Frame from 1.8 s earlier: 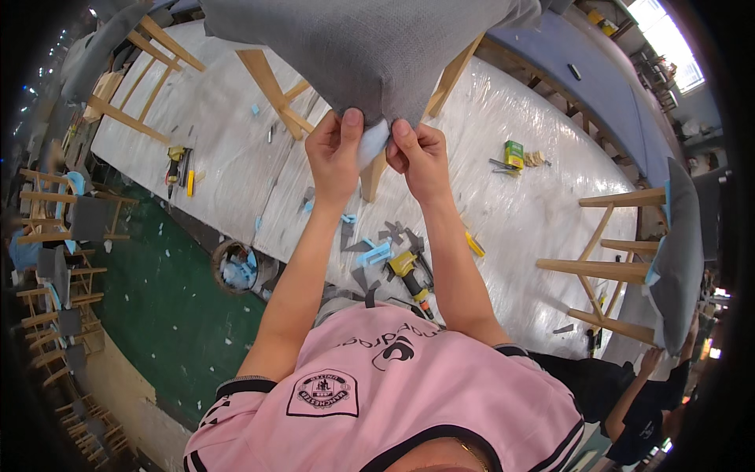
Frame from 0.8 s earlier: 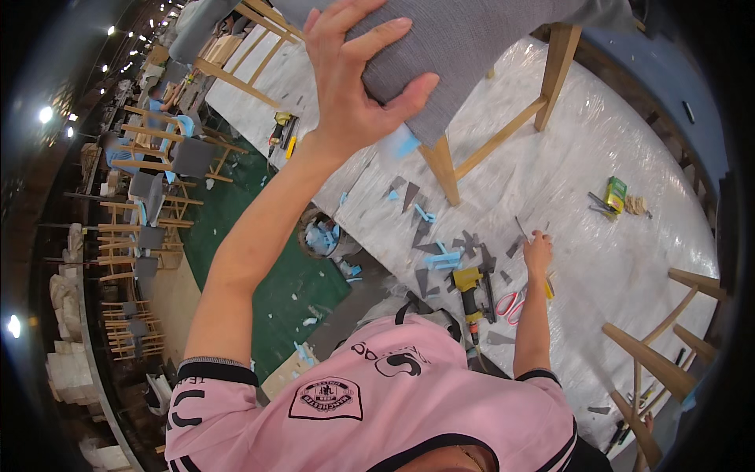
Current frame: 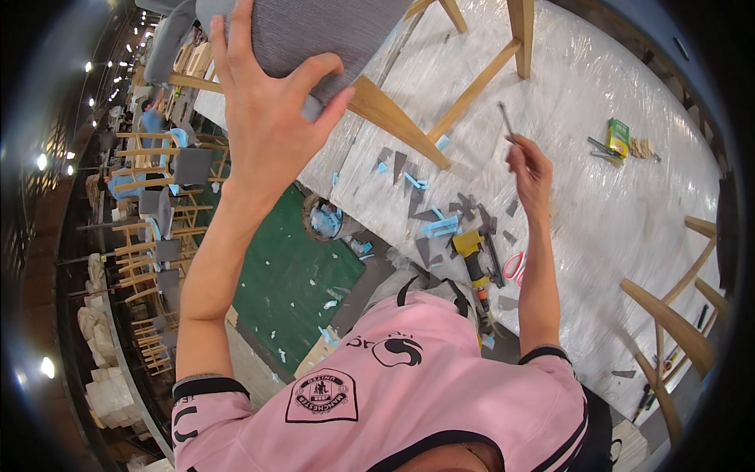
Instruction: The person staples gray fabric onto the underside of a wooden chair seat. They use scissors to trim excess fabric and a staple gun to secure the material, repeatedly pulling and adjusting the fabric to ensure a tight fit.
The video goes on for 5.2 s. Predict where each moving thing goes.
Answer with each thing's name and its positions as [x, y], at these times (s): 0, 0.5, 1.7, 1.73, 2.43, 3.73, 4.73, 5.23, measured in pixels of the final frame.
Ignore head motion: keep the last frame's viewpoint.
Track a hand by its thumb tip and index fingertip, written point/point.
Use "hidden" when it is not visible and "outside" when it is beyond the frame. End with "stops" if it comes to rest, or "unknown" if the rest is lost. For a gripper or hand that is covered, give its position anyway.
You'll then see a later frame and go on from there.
yellow-handled screwdriver: [521, 156] [430, 93] hidden hidden hidden [351, 129] [437, 139] [438, 79]
gray seat fabric: [324, 35] [314, 8] outside outside outside outside outside outside
left hand: [349, 85]/[338, 68] [340, 64]/[322, 72] [315, 29]/outside [317, 29]/outside [317, 23]/outside [335, 42]/[257, 6] [346, 69]/[331, 69] [332, 55]/[316, 52]
right hand: [510, 150]/[509, 141] [413, 95]/[416, 87] [381, 68]/[391, 60] [381, 66]/[391, 58] [391, 67]/[404, 61] [330, 129]/[348, 150] [411, 133]/[411, 132] [423, 90]/[425, 93]

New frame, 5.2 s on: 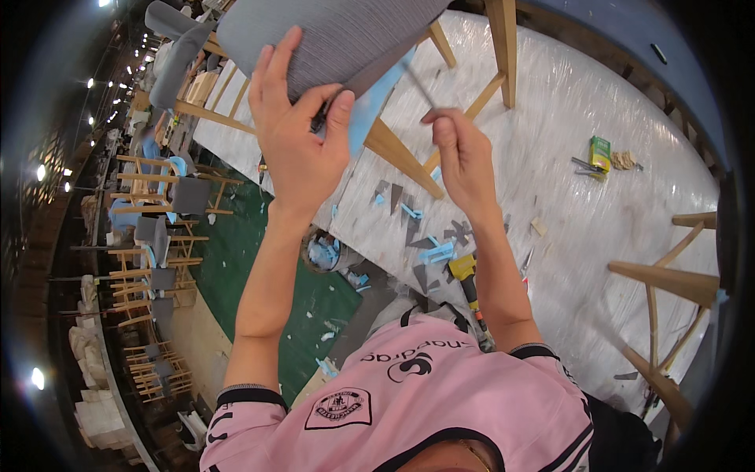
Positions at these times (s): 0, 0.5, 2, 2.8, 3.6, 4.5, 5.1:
yellow-handled screwdriver: [439, 117] [419, 126] [530, 242] hidden hidden [535, 259] [535, 259]
gray seat fabric: [340, 35] [347, 23] outside [340, 25] [360, 34] [370, 40] [354, 71]
left hand: [352, 95]/[337, 92] [362, 108]/[350, 101] [396, 35]/outside [325, 118]/[353, 123] [327, 127]/[320, 130] [326, 89]/[299, 53] [384, 52]/outside
right hand: [424, 126]/[425, 128] [400, 121]/[401, 119] [520, 227]/[524, 226] [351, 99]/[359, 144] [377, 124]/[396, 165] [371, 120]/[389, 168] [355, 127]/[374, 169]

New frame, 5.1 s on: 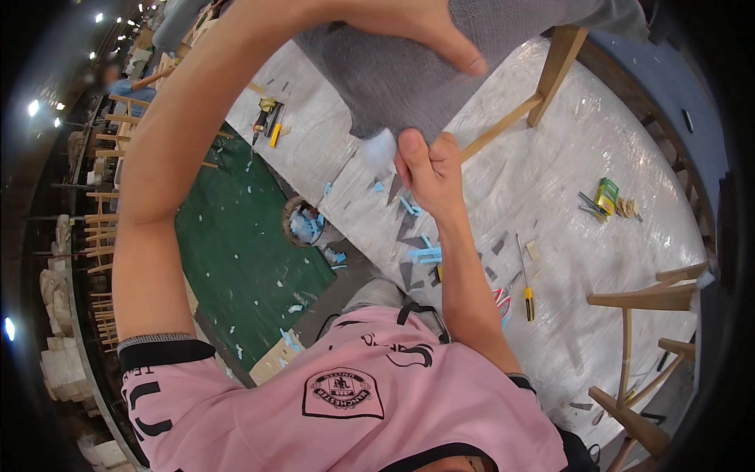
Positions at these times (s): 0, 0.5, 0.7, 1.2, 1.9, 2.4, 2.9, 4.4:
gray seat fabric: [425, 65] [440, 35] [449, 24] [447, 14] [501, 16] outside [451, 13] [416, 21]
left hand: [473, 58]/outside [355, 82]/[344, 10] [377, 90]/[370, 16] [392, 91]/[387, 23] outside [466, 55]/outside [423, 65]/outside [420, 100]/[407, 98]
right hand: [405, 131]/[406, 177] [418, 121]/[412, 170] [426, 119]/[419, 170] [436, 125]/[425, 169] [436, 126]/[436, 176] [405, 132]/[407, 170] [419, 122]/[410, 168] [473, 130]/[457, 122]

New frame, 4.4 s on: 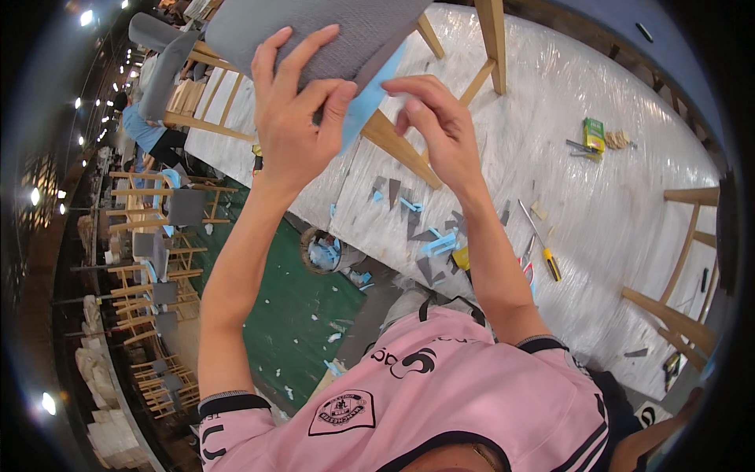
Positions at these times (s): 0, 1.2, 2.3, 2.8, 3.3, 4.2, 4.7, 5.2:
yellow-handled screwdriver: [541, 243] [519, 192] [424, 93] [419, 106] [461, 149] hidden hidden hidden
gray seat fabric: [330, 33] [336, 45] [341, 39] [344, 36] [337, 40] [320, 17] [304, 29] [310, 30]
left hand: [354, 89]/[345, 92] [360, 88]/[347, 88] [372, 108]/[363, 98] [375, 106]/[362, 96] [380, 105]/[336, 46] [279, 111]/[220, 43] [316, 111]/[299, 105] [327, 101]/[353, 129]
right hand: [412, 101]/[395, 98] [516, 193]/[512, 197] [398, 95]/[410, 95] [398, 105]/[408, 109] [457, 150]/[460, 161] [357, 98]/[362, 137] [363, 103]/[369, 138] [371, 104]/[379, 141]

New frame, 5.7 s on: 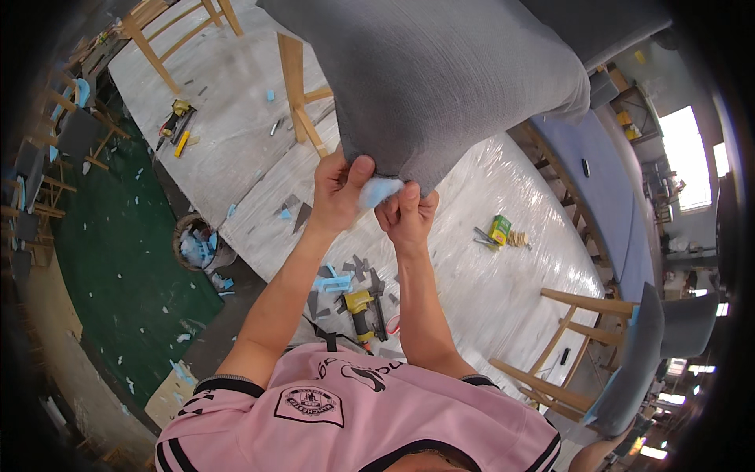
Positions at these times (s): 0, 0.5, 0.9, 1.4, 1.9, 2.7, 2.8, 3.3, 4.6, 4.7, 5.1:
yellow pneumatic staple gun: [363, 315] [363, 315] [363, 315] [363, 315] [363, 315] [363, 315] [363, 315] [363, 315] [387, 292] [393, 302] [356, 228]
small tan card: [482, 284] [482, 284] [482, 284] [482, 284] [482, 284] [442, 186] [434, 188] [444, 182] hidden hidden hidden
gray seat fabric: [431, 77] [419, 76] [415, 66] [388, 90] [386, 73] [389, 72] [385, 67] [388, 59] [389, 64] [379, 66] [390, 43]
left hand: [363, 164]/[374, 167] [416, 176]/[416, 145] [413, 176]/[415, 150] [413, 167]/[414, 149] [307, 134]/[323, 132] [405, 168]/[409, 140] [408, 171]/[413, 142] [415, 171]/[418, 144] [405, 168]/[402, 134] [411, 173]/[415, 138] [414, 180]/[423, 153]
right hand: [419, 189]/[397, 212] [432, 185]/[407, 210] [436, 184]/[406, 212] [438, 216]/[418, 228] [420, 278]/[427, 274] [427, 203]/[440, 199] [414, 199]/[432, 197] [425, 190]/[444, 185] [372, 304]/[397, 299] [376, 302]/[382, 299] [315, 221]/[361, 217]

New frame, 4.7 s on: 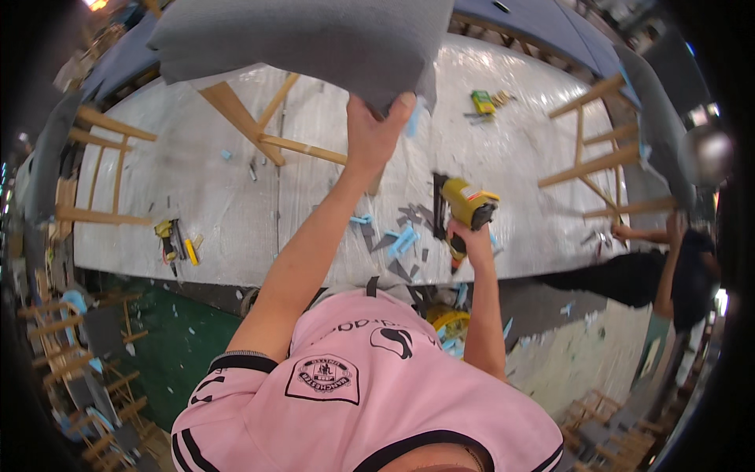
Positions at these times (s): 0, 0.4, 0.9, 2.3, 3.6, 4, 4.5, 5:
yellow-handled screwdriver: [458, 189] [458, 189] [458, 189] [458, 189] [459, 169] [404, 135] [400, 107] [411, 80]
yellow pneumatic staple gun: [462, 212] [402, 164] [390, 161] [467, 207] stops
gray seat fabric: [324, 41] [314, 23] [321, 22] [368, 76] [415, 48] [385, 31] [395, 22] [418, 24]
left hand: [410, 97]/[387, 75] [412, 103]/[398, 82] [408, 107]/[395, 84] [427, 47]/outside [394, 59]/[383, 8] [407, 86]/[391, 76] [422, 103]/[416, 87] [406, 58]/outside
right hand: [451, 222]/[452, 217] [380, 179]/[411, 147] [377, 175]/[408, 142] [381, 110]/[352, 120] [459, 168]/[455, 164] [411, 141]/[406, 134] [395, 108]/[398, 97] [399, 84]/[406, 72]

